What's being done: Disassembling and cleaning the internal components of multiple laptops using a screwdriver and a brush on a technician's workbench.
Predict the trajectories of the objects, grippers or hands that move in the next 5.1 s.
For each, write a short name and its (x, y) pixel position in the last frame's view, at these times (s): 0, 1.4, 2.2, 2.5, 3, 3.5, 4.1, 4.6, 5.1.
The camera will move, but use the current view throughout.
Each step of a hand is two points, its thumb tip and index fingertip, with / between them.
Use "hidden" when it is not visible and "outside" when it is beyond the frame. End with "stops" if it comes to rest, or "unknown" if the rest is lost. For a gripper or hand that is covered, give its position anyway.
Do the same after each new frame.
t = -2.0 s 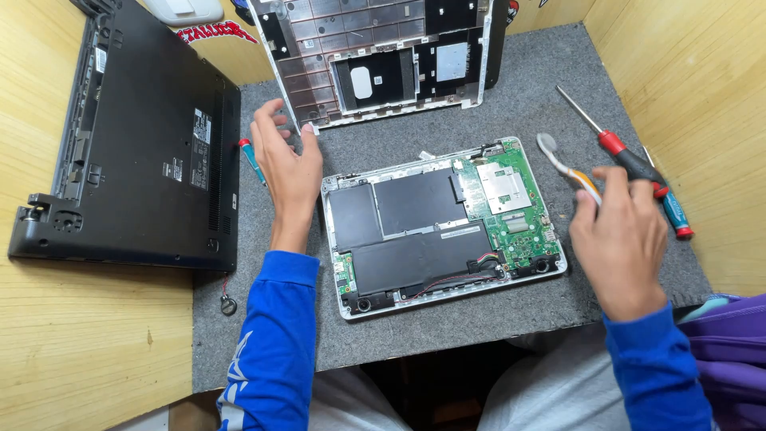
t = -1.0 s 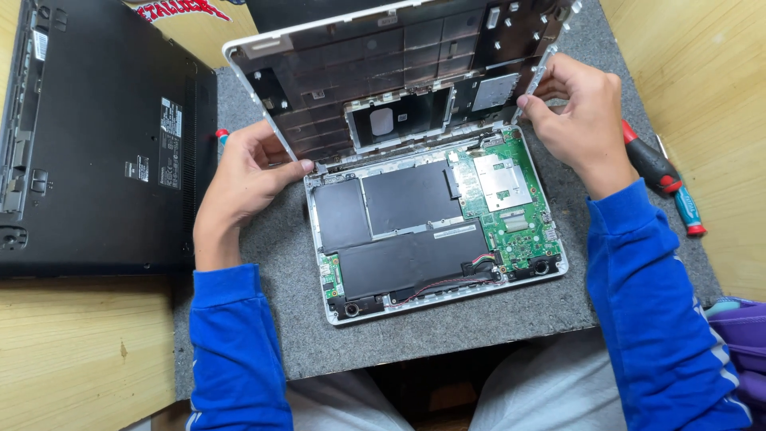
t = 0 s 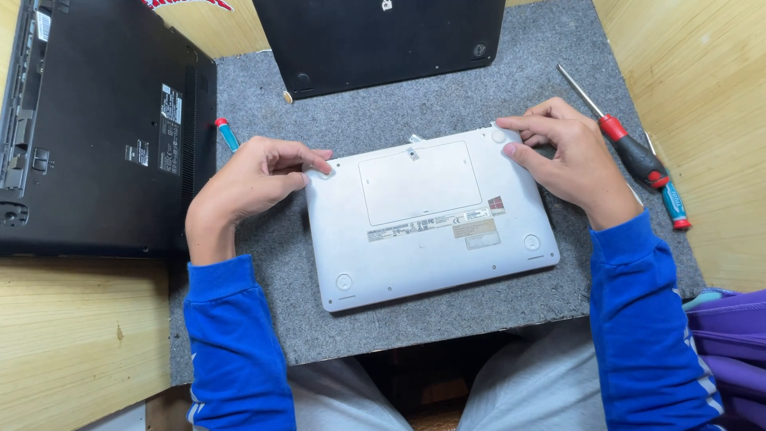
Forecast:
white laptop bottom cover: (431, 215) (411, 189) (374, 142) (379, 128) (397, 100) (412, 69) (386, 37) (379, 19) (380, 27)
white laptop body: (433, 223) (410, 195) (372, 146) (376, 132) (395, 104) (411, 73) (385, 40) (379, 22) (380, 27)
black laptop body: (103, 127) (103, 127) (103, 127) (103, 127) (103, 127) (103, 127) (103, 127) (103, 127) (109, 152)
black laptop bottom cover: (111, 127) (111, 127) (111, 127) (111, 127) (111, 127) (111, 127) (111, 127) (111, 127) (114, 150)
left hand: (300, 184)/(331, 176) (274, 117)/(290, 147) (249, 117)/(276, 128) (244, 115)/(282, 125) (353, 188)/(310, 134) (369, 167)/(333, 125) (344, 128)/(291, 100) (336, 102)/(262, 66) (140, 261)/(20, 290)
right hand: (508, 148)/(498, 126) (534, 98)/(524, 121) (473, 193)/(464, 148) (472, 169)/(475, 131) (493, 138)/(503, 115) (477, 136)/(509, 112) (448, 104)/(490, 79) (452, 80)/(504, 27) (434, 98)/(499, 29)

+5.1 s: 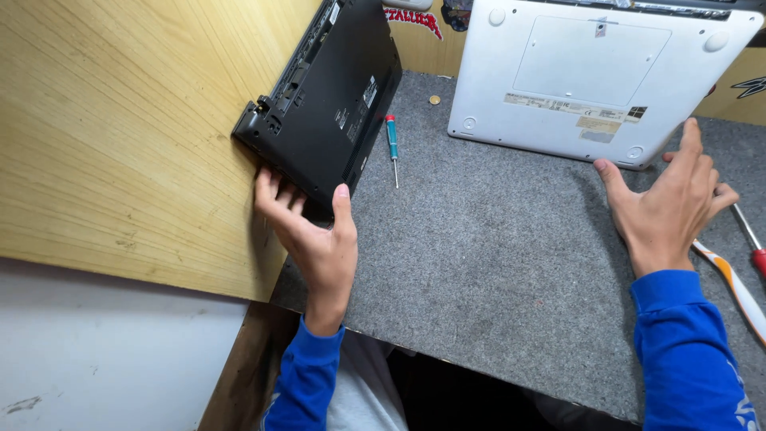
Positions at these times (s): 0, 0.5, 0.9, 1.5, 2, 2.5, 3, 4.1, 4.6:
black laptop body: (326, 105) (330, 101) (303, 133) (534, 225) (541, 224) (544, 226) (551, 228) (528, 226) (528, 226)
black laptop bottom cover: (332, 105) (336, 101) (312, 133) (535, 225) (542, 223) (545, 226) (552, 228) (528, 226) (528, 226)
small teal screwdriver with red cap: (393, 144) (393, 144) (393, 144) (393, 144) (393, 144) (393, 144) (393, 144) (393, 144) (420, 118)
left hand: (341, 187)/(270, 171) (319, 136)/(276, 132) (304, 198)/(252, 196) (471, 175)/(459, 166) (477, 169)/(445, 168) (530, 300)/(569, 246) (548, 275)/(576, 261) (399, 171)/(396, 162) (418, 130)/(409, 139)
right hand: (597, 160)/(692, 124) (597, 173)/(674, 128) (602, 171)/(676, 126) (685, 169)/(685, 168) (640, 182)/(655, 176) (642, 180)/(652, 164) (645, 178)/(650, 166) (692, 271)/(702, 262) (690, 267)/(694, 266)

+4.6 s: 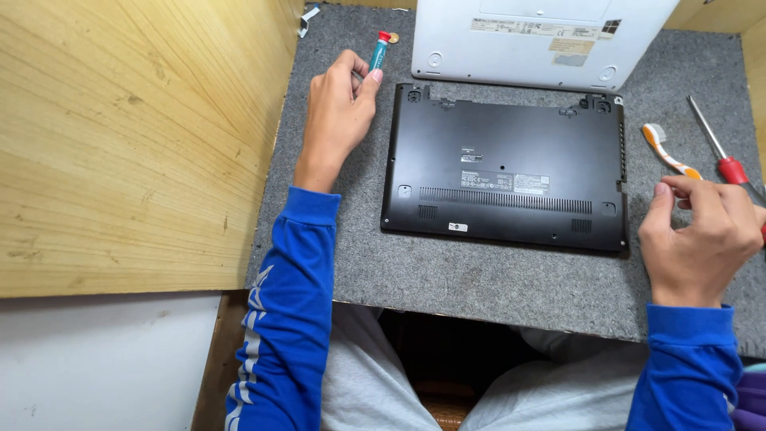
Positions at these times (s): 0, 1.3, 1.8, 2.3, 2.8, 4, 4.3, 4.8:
small teal screwdriver with red cap: (377, 57) (398, 176) (389, 178) (381, 188) (387, 169) (376, 180) (378, 193) (380, 191)
left hand: (376, 72)/(367, 85) (384, 210)/(391, 181) (388, 208)/(394, 183) (385, 207)/(383, 207) (380, 175)/(389, 126) (400, 179)/(383, 136) (399, 189)/(370, 192) (417, 177)/(387, 165)
right hand: (666, 187)/(670, 184) (388, 168)/(384, 152) (373, 188)/(373, 165) (370, 209)/(371, 139) (386, 189)/(384, 169) (370, 199)/(370, 197) (371, 213)/(371, 193) (373, 213)/(384, 189)

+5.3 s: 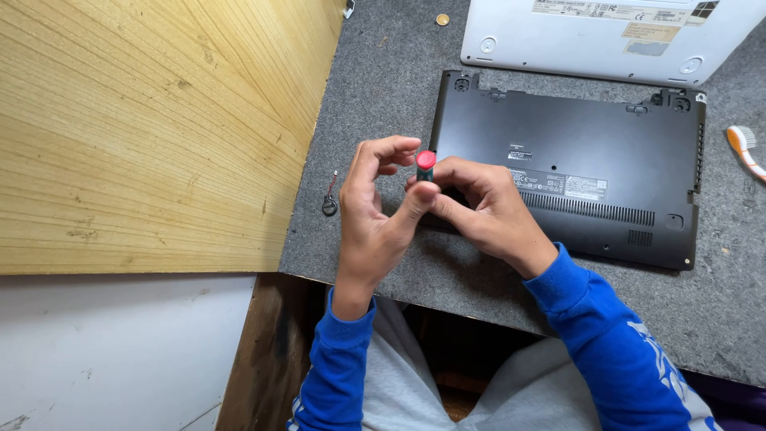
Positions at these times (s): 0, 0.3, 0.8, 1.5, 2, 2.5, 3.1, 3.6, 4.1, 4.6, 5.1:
black laptop bottom cover: (565, 166) (565, 166) (565, 166) (565, 166) (617, 135) (617, 82) (618, 32) (621, 32) (609, 29) (611, 31) (603, 24)
small teal screwdriver with red cap: (425, 175) (446, 162) (582, 96) (726, 196) stops
black coin battery with wire: (329, 206) (329, 206) (329, 206) (329, 206) hidden hidden hidden hidden (432, 9) stops
left hand: (440, 186)/(416, 147) (421, 221)/(418, 191) (385, 186)/(382, 191) (460, 244)/(431, 194) (475, 169)/(465, 137) (515, 24)/outside (419, 129)/(390, 110) (384, 151)/(387, 148) (491, 37)/(481, 14) (580, 123)/(573, 115) (583, 129)/(576, 103)
right hand: (419, 196)/(415, 188) (435, 182)/(428, 165) (562, 126)/(568, 106) (640, 269)/(715, 230) outside unknown

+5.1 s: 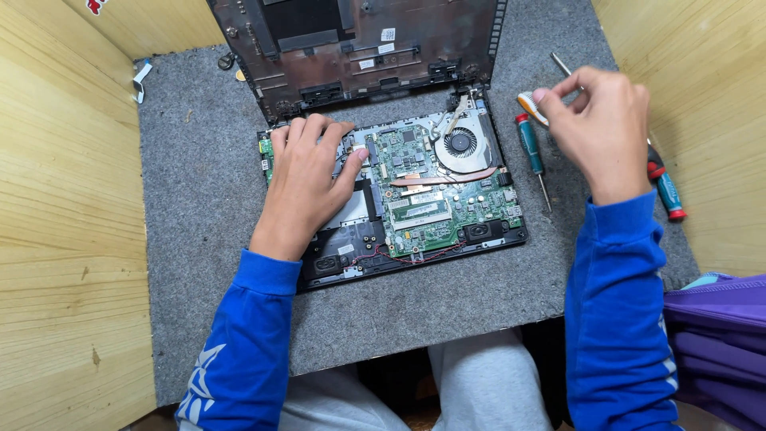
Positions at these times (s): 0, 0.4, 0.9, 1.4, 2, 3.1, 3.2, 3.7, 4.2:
large red and black screwdriver: (646, 156) (646, 156) (622, 71) (366, 91) (273, 95) (312, 98) (307, 106) (316, 112) (301, 111)
left hand: (363, 150)/(351, 127) (369, 152)/(356, 135) (335, 134)/(344, 105) (323, 138)/(276, 72) (342, 158)/(364, 143) (335, 163)/(353, 153) (337, 163)/(354, 152) (340, 164)/(338, 167) (337, 310)/(321, 295)
right hand: (536, 93)/(548, 102) (624, 106)/(630, 97) (637, 89)/(648, 71) (416, 77)/(474, 25) (374, 42)/outside (315, 117)/(335, 77) (309, 127)/(323, 90) (303, 137)/(304, 110) (302, 133)/(292, 88)

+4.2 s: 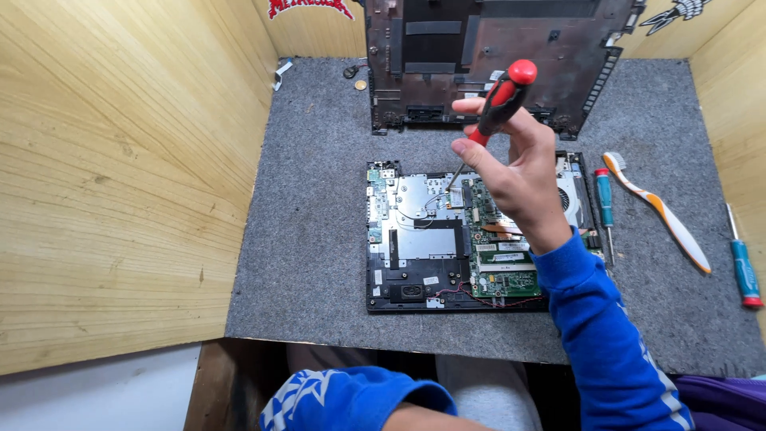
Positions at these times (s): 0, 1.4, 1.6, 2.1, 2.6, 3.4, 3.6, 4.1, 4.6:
large red and black screwdriver: (491, 120) (463, 121) (481, 116) (476, 118) (474, 114) (483, 122) (484, 118) (473, 114) (483, 117)
left hand: (553, 258)/(548, 242) (490, 134)/(439, 133) (449, 126)/(457, 115) (458, 175)/(455, 176) (457, 177)/(465, 173) (462, 178)/(459, 173) (459, 177)/(463, 168) (460, 171)/(452, 178) (463, 175)/(473, 168)
right hand: (450, 141)/(458, 103) (456, 156)/(467, 143) (447, 145)/(449, 133) (454, 150)/(477, 96) (459, 140)/(452, 114) (449, 146)/(458, 124) (453, 144)/(456, 116) (441, 159)/(464, 119) (476, 137)/(463, 109)

